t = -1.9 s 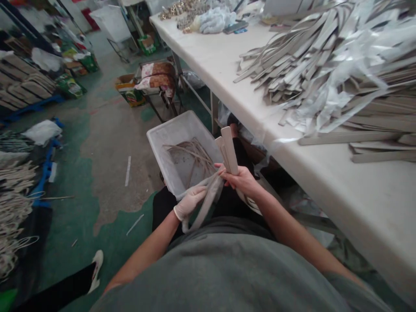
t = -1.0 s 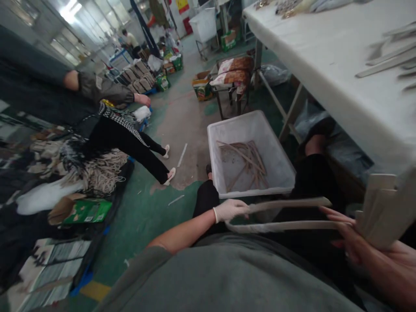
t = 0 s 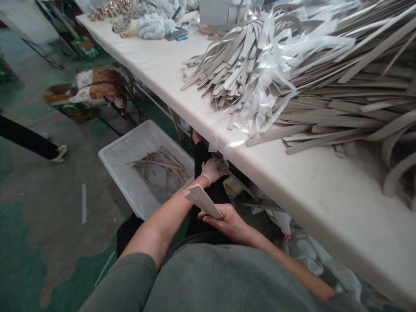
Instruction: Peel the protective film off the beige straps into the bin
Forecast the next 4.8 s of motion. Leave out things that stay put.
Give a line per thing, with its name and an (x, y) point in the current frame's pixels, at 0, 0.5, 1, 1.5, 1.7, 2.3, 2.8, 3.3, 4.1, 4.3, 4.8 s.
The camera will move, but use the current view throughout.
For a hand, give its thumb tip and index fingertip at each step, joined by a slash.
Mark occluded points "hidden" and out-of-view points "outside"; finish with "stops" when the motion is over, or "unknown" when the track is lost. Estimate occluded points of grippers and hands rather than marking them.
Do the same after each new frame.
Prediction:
bunch of beige straps: (206, 204) (211, 177) (153, 181) (167, 192) (176, 203) (177, 208) (173, 196) (185, 187) (187, 212) (175, 201) (168, 193)
beige strap: hidden hidden hidden hidden hidden (164, 211) (167, 203) (170, 212) (169, 213) (166, 210) (159, 201)
clear plastic film sleeve: hidden (195, 174) (166, 215) (149, 211) (144, 209) (148, 206) (149, 208) (150, 205) (150, 206) (152, 204) (137, 193)
left hand: (228, 172)/(226, 163) (204, 201)/(203, 204) (176, 231)/(181, 231) (148, 211)/(150, 218) (143, 204)/(148, 209) (149, 201)/(153, 205) (156, 203)/(160, 205) (154, 205)/(158, 208) (155, 206)/(159, 208) (169, 210)/(175, 208) (161, 204)/(168, 202)
right hand: (202, 219)/(198, 219) (203, 200)/(202, 194) (158, 206)/(166, 205) (167, 206)/(172, 209) (179, 221)/(187, 230) (185, 222)/(192, 225) (179, 211)/(185, 222) (181, 206)/(184, 208) (188, 221)/(195, 223) (182, 216)/(187, 218) (178, 212)/(185, 214)

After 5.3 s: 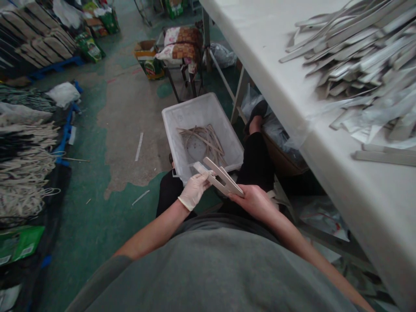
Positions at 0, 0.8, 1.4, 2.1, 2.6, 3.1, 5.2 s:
bunch of beige straps: (226, 179) (230, 184) (234, 220) (257, 179) (274, 207) (257, 204) (273, 161)
beige strap: (218, 184) (221, 187) (222, 195) (225, 184) (222, 213) (219, 205) (215, 207)
clear plastic film sleeve: (201, 169) (201, 168) (209, 173) (220, 180) (216, 188) (213, 196) (210, 209)
left hand: (213, 173)/(213, 174) (212, 173)/(212, 174) (208, 177)/(216, 176) (206, 169)/(224, 184) unknown
right hand: (227, 193)/(229, 195) (234, 196)/(236, 198) (239, 200)/(230, 192) (245, 188)/(242, 189) (251, 222)/(247, 223) (253, 229)/(246, 230) (253, 175)/(249, 171)

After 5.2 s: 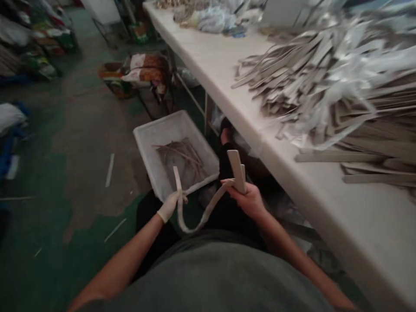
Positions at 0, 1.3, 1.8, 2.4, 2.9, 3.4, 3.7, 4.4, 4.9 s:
bunch of beige straps: (238, 173) hidden hidden (243, 188) (243, 194) (265, 213) (275, 207) (231, 204) (229, 204)
beige strap: hidden hidden hidden hidden (235, 193) (237, 193) (242, 189) (205, 209) (204, 211)
clear plastic film sleeve: hidden hidden hidden (253, 148) (253, 148) (254, 153) (254, 157) (171, 188) (183, 191)

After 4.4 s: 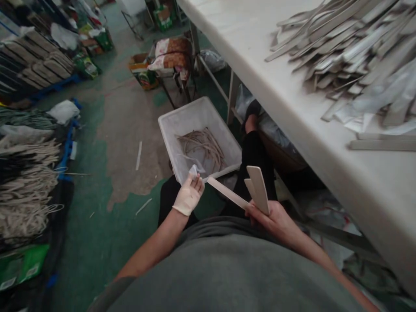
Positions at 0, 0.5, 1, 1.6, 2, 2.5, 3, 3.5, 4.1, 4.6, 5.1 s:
bunch of beige straps: (258, 192) (256, 191) (258, 189) (254, 189) (234, 183) (229, 177) (240, 176) (231, 181) (231, 177) (236, 185) (219, 180)
beige strap: (228, 193) (227, 195) (229, 198) (230, 192) (219, 182) (220, 182) (213, 166) (220, 182) (212, 171) (215, 178) (214, 182)
clear plastic film sleeve: (194, 172) (205, 176) (208, 175) (206, 177) (202, 171) (212, 175) (189, 153) (208, 173) (196, 158) (207, 172) (208, 177)
left hand: (192, 175)/(196, 176) (203, 175)/(205, 178) (207, 176)/(207, 179) (212, 180)/(210, 182) (216, 180)/(214, 182) (216, 179)/(216, 178) (210, 165)/(207, 165) (223, 184)/(221, 185) (214, 171)/(215, 172) (214, 177)/(212, 179) (220, 183)/(218, 184)
right hand: (246, 205)/(249, 219) (242, 206)/(248, 220) (244, 206)/(251, 222) (245, 204)/(252, 218) (230, 190)/(235, 202) (230, 187)/(238, 199) (233, 182)/(234, 190) (230, 191)/(238, 202) (227, 184)/(231, 193) (234, 192)/(238, 199) (228, 188)/(233, 195)

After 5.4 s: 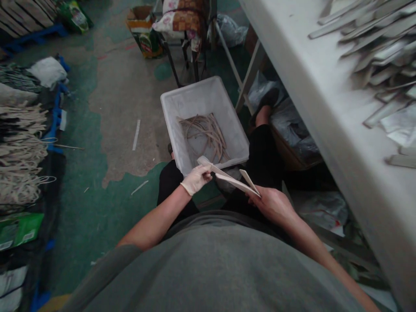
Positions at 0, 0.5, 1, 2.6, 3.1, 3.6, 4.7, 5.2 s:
bunch of beige straps: (248, 184) (251, 174) (287, 195) (304, 175) outside outside (263, 154) (239, 148)
beige strap: (224, 175) (229, 182) (233, 198) (226, 189) hidden hidden hidden hidden
clear plastic film sleeve: (205, 162) (216, 170) (221, 182) (206, 192) hidden hidden hidden hidden
clear plastic film sleeve: hidden hidden hidden hidden hidden hidden (248, 175) (234, 191)
left hand: (214, 168)/(211, 170) (222, 176)/(222, 177) (200, 154)/(214, 158) (204, 162)/(204, 165) (205, 121)/(198, 114) (218, 186)/(217, 185) (246, 196)/(244, 200) (242, 200)/(239, 199)
right hand: (245, 191)/(247, 198) (245, 183)/(237, 176) (260, 203)/(256, 207) (287, 178)/(279, 172) outside outside (250, 168)/(244, 163) (233, 165)/(230, 163)

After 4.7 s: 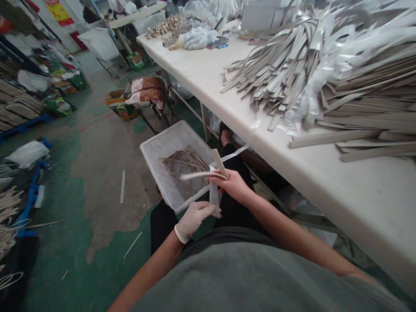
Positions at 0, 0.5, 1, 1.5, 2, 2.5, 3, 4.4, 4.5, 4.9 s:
bunch of beige straps: (219, 167) (204, 168) (212, 163) (223, 201) (218, 199) (210, 189) (208, 191) (200, 197) (204, 196) (205, 195)
beige strap: hidden hidden hidden (210, 196) (208, 198) (201, 192) (200, 196) (190, 193) (196, 197) (193, 193)
clear plastic film sleeve: (214, 186) (211, 204) (198, 192) (189, 185) (189, 187) (193, 187) (181, 188) (181, 178) (184, 177) (181, 179)
left hand: (217, 203)/(220, 209) (217, 209)/(218, 210) (204, 196)/(202, 202) (188, 183)/(191, 185) (196, 188)/(196, 190) (201, 191)/(203, 195) (192, 194)/(197, 191) (199, 195)/(201, 194) (194, 194)/(197, 193) (199, 194)/(203, 193)
right hand: (213, 180)/(210, 178) (205, 182)/(202, 181) (212, 177)/(208, 183) (217, 211)/(223, 226) (213, 210)/(220, 224) (209, 200)/(213, 212) (207, 198)/(214, 209) (204, 202)/(210, 210) (204, 202)/(211, 211) (206, 198)/(211, 205)

